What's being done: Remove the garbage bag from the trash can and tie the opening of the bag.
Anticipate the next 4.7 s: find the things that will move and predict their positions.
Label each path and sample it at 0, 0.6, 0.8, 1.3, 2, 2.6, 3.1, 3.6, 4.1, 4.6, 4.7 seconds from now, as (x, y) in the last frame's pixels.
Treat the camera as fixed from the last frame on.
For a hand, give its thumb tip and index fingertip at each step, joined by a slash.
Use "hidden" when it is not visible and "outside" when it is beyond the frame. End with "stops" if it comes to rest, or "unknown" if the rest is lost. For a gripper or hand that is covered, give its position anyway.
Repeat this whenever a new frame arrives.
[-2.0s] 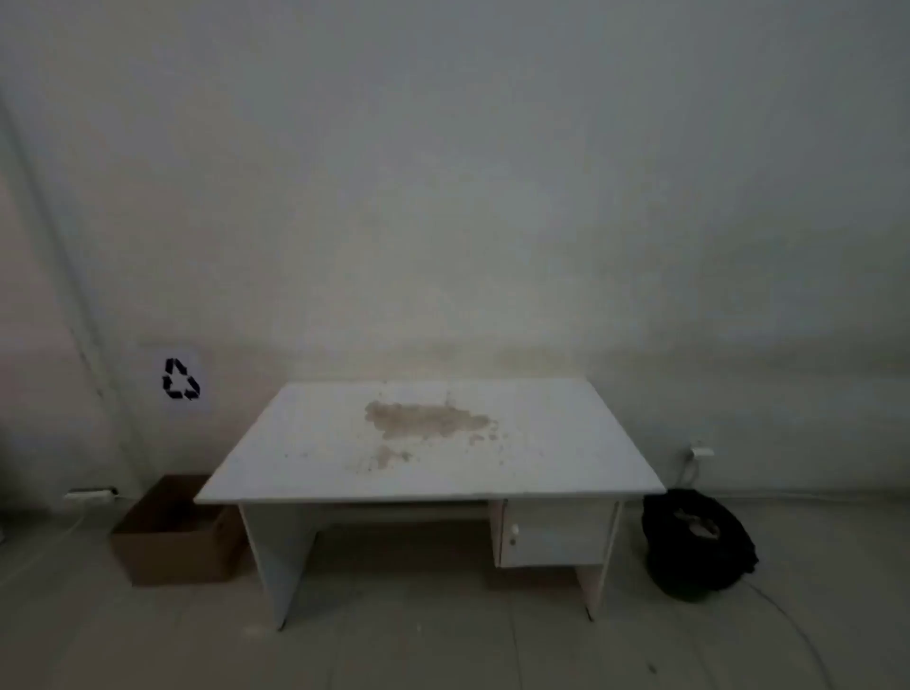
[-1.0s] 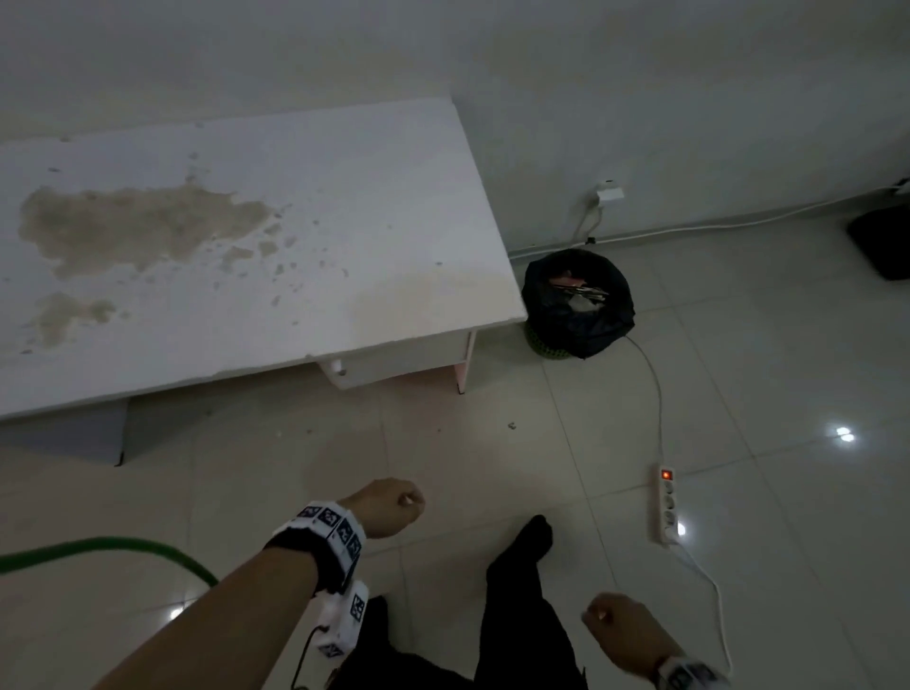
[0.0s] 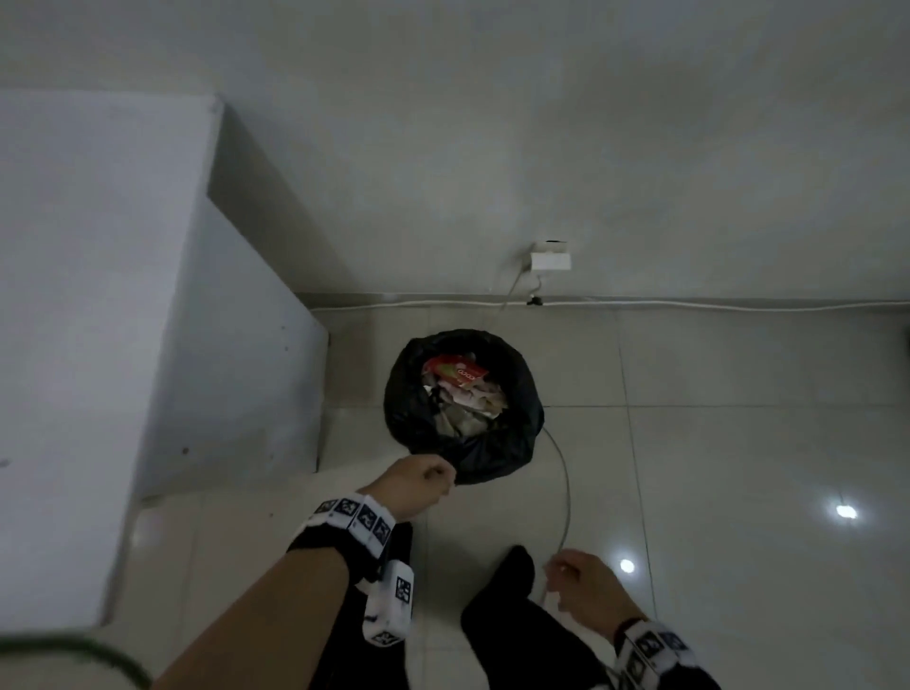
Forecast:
black garbage bag with red drawstring: (464, 404) (459, 396) (448, 377) (431, 385) (424, 366) (426, 355) (436, 363) (439, 364) (456, 366) (462, 388) (459, 393)
left hand: (450, 480)/(456, 486) (408, 409)/(388, 407) (379, 363)/(370, 375) (373, 428)/(380, 430) (315, 345)/(313, 341) (291, 333)/(300, 322) (322, 345)/(322, 335) (345, 297)/(353, 299) (359, 286)/(367, 273) (372, 291)/(376, 319) (382, 278)/(377, 307)
right hand: (547, 575)/(546, 592) (536, 372)/(529, 384) (523, 374)/(511, 393) (488, 410)/(479, 407) (504, 318)/(499, 313) (506, 312)/(502, 304) (513, 383)/(510, 366) (512, 321)/(519, 306) (575, 226)/(573, 244) (528, 212)/(544, 215) (459, 269)/(472, 242)

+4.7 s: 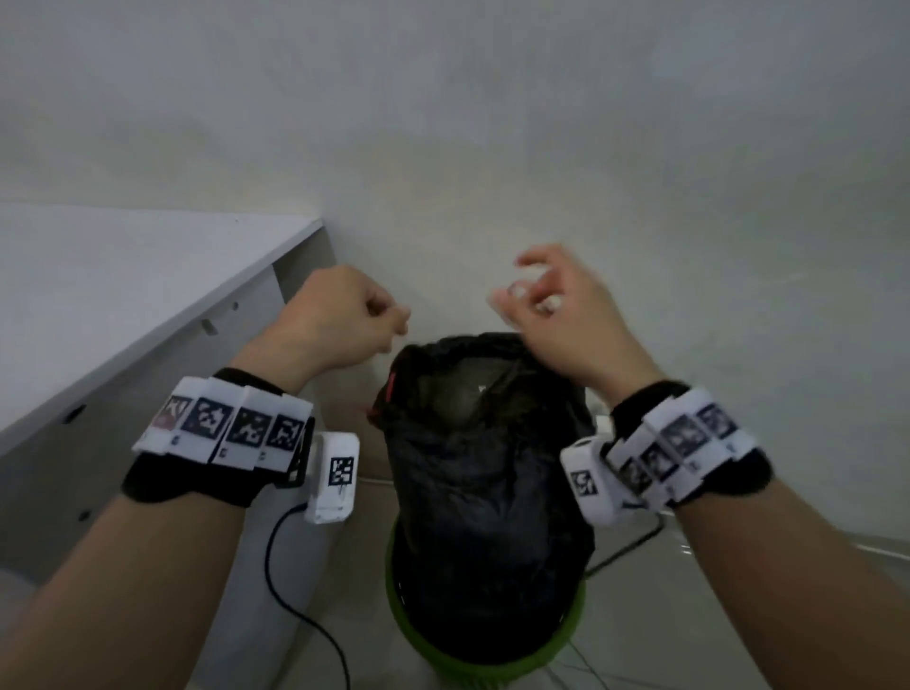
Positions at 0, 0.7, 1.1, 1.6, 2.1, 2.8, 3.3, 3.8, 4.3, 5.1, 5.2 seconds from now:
black garbage bag with red drawstring: (483, 491) (473, 495) (499, 492) (485, 510) (469, 508) (460, 533) (481, 521) (473, 503) (468, 510) stops
left hand: (407, 302)/(395, 338) (370, 444)/(382, 422) (432, 380)/(426, 410) (445, 428)/(421, 431) (401, 389)/(399, 391) (311, 220)/(319, 236) (455, 319)/(456, 365) (391, 295)/(418, 328) (432, 328)/(428, 354) (430, 308)/(444, 333) (457, 325)/(467, 342)
right hand: (495, 291)/(514, 272) (532, 156)/(518, 219) (571, 102)/(550, 170) (453, 414)/(468, 420) (421, 380)/(422, 381) (410, 399)/(416, 395) (461, 382)/(450, 347) (472, 340)/(466, 382) (453, 368)/(451, 380) (514, 311)/(501, 309) (471, 360)/(464, 365)

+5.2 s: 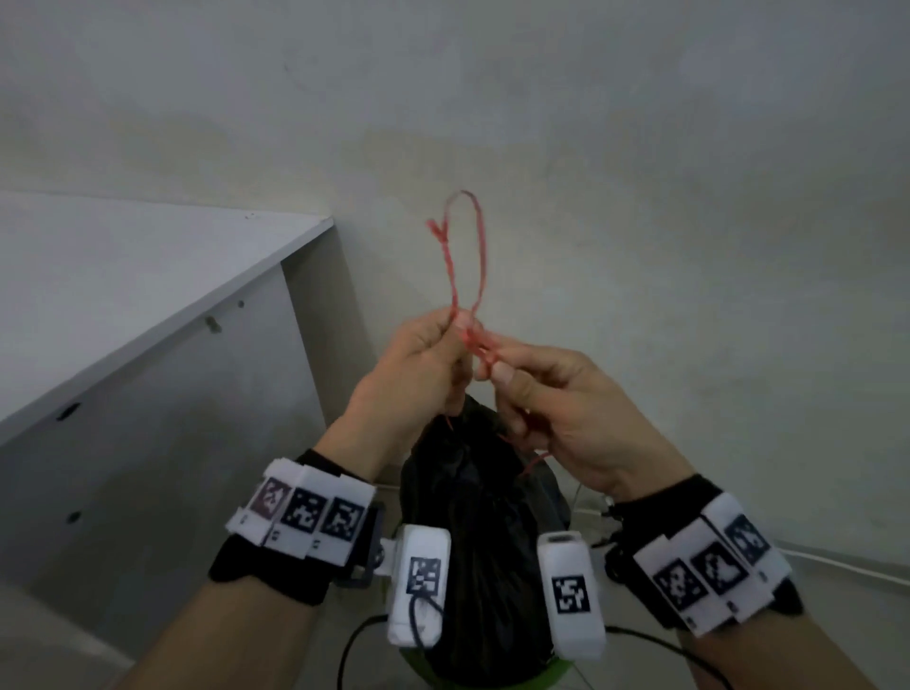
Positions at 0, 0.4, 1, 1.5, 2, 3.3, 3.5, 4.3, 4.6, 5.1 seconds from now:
black garbage bag with red drawstring: (483, 534) (476, 542) (485, 543) (492, 524) (495, 539) (495, 563) (489, 569) (479, 562) (475, 561) (488, 566)
left hand: (471, 332)/(481, 351) (486, 389)/(506, 388) (484, 351)/(466, 380) (349, 392)/(344, 378) (466, 451)/(465, 462) (490, 489)/(489, 478) (471, 477)/(470, 498) (467, 504)/(452, 487) (460, 507)/(425, 538) (484, 507)/(496, 515)
right hand: (486, 371)/(478, 376) (507, 359)/(501, 369) (491, 370)/(477, 387) (644, 417)/(625, 413) (523, 449)/(517, 431) (512, 469)/(505, 473) (489, 535)/(488, 488) (490, 513)/(484, 512) (488, 507)/(485, 509) (484, 520)/(483, 520)

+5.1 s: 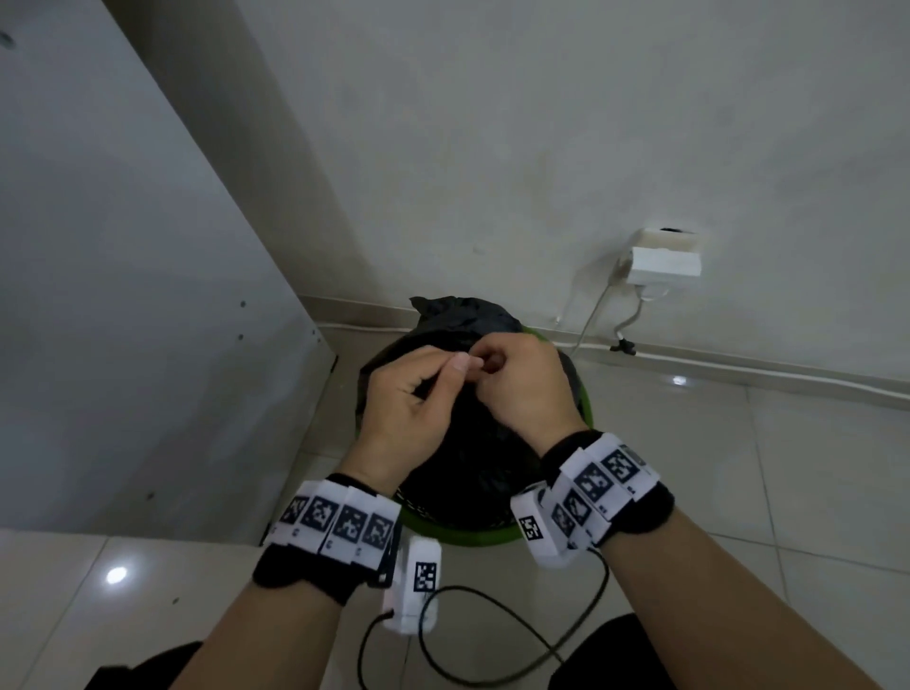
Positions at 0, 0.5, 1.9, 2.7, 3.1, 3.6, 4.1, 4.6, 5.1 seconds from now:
black garbage bag with red drawstring: (469, 424) (468, 429) (447, 429) (451, 446) (460, 428) (458, 416) (453, 416) (457, 412) (454, 430)
green perforated trash can: (473, 469) (473, 469) (473, 469) (473, 469) (473, 469) (473, 469) (473, 469) (473, 469) (476, 448)
left hand: (461, 357)/(479, 365) (471, 377)/(479, 399) (476, 418)/(476, 362) (470, 391)/(465, 380) (410, 422)/(394, 443) (447, 391)/(440, 417) (448, 445)/(464, 457) (442, 450)/(456, 444) (381, 463)/(383, 469)
right hand: (465, 369)/(465, 370) (504, 388)/(558, 430) (485, 377)/(479, 373) (488, 390)/(465, 400) (564, 376)/(545, 362) (446, 448)/(455, 369) (477, 450)/(458, 415) (409, 505)/(403, 436) (472, 400)/(484, 415)

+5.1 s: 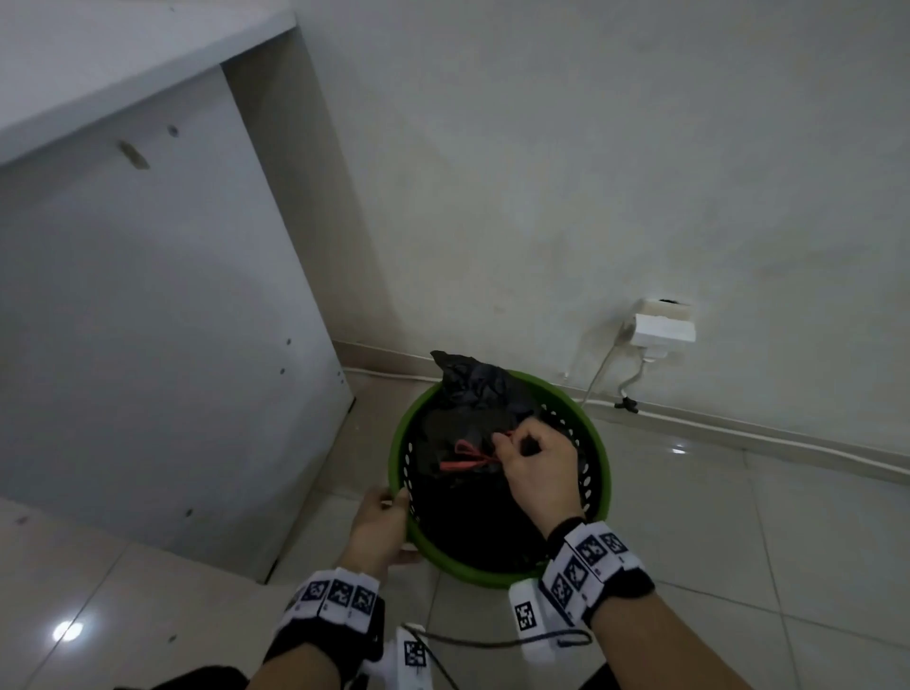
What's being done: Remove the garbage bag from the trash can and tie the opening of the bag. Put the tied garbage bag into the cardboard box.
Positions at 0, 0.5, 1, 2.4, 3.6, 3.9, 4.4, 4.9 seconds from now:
black garbage bag with red drawstring: (481, 462) (488, 447) (578, 186) hidden outside outside outside outside
green perforated trash can: (499, 481) (502, 503) (447, 510) stops
left hand: (406, 493)/(407, 501) (423, 501)/(427, 513) (353, 587)/(354, 614) unknown
right hand: (497, 436)/(508, 449) (515, 322)/(548, 371) outside unknown

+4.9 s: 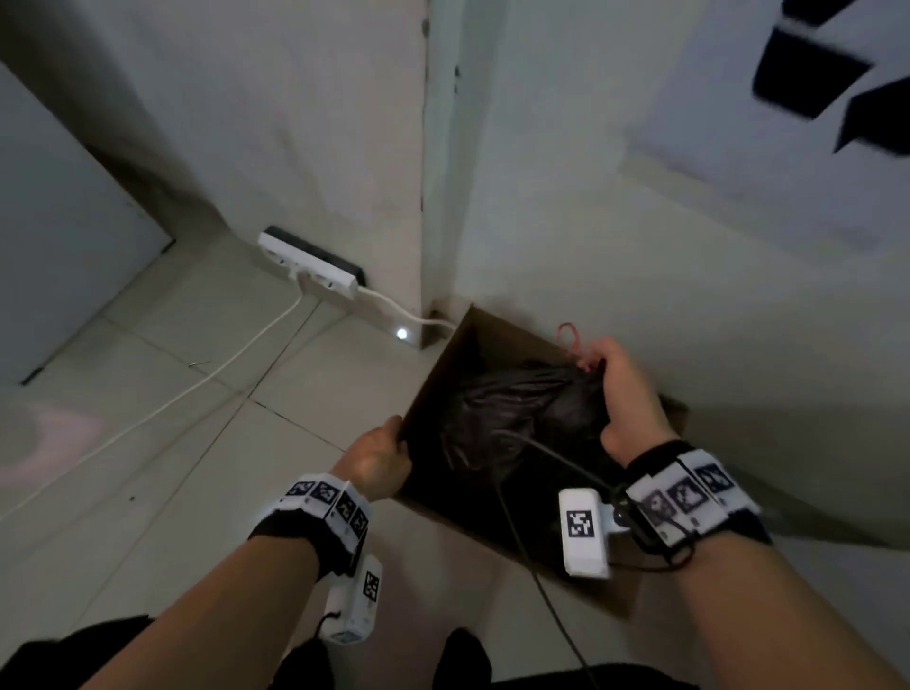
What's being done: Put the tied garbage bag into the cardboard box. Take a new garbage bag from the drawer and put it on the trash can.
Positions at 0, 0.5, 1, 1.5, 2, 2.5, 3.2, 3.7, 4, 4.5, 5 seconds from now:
black garbage bag with red drawstring: (526, 427) (497, 441) (534, 453) (534, 453) (534, 453) hidden hidden hidden hidden hidden hidden
left hand: (403, 443)/(406, 432) (406, 433)/(407, 426) outside unknown
right hand: (573, 347)/(571, 364) (515, 424)/(528, 420) (769, 603)/(751, 617) unknown

